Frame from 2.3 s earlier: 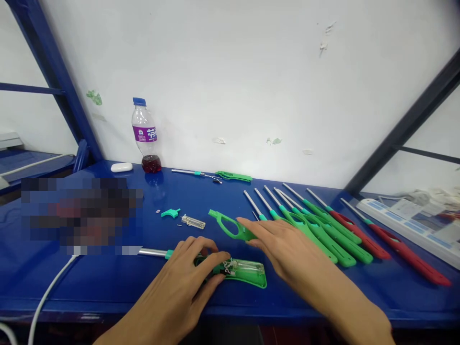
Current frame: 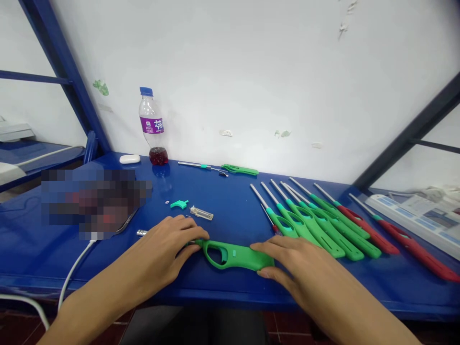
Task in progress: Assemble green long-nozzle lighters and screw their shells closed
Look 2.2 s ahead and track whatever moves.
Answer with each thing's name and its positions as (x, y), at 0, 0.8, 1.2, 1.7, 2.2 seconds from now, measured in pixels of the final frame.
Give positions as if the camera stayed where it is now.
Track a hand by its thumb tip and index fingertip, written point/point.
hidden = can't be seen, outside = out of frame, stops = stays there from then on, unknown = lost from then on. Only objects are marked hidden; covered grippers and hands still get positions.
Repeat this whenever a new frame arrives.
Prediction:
green long-nozzle lighter body: (218, 258) (218, 258) (218, 258) (224, 255) (226, 248)
green lighter shell half: (234, 255) (235, 256) (235, 256) (239, 253) (244, 247)
right hand: (263, 269)/(249, 253) (263, 269)/(248, 252) (257, 268)/(251, 255) (234, 264)/(229, 245) (240, 262)/(232, 241)

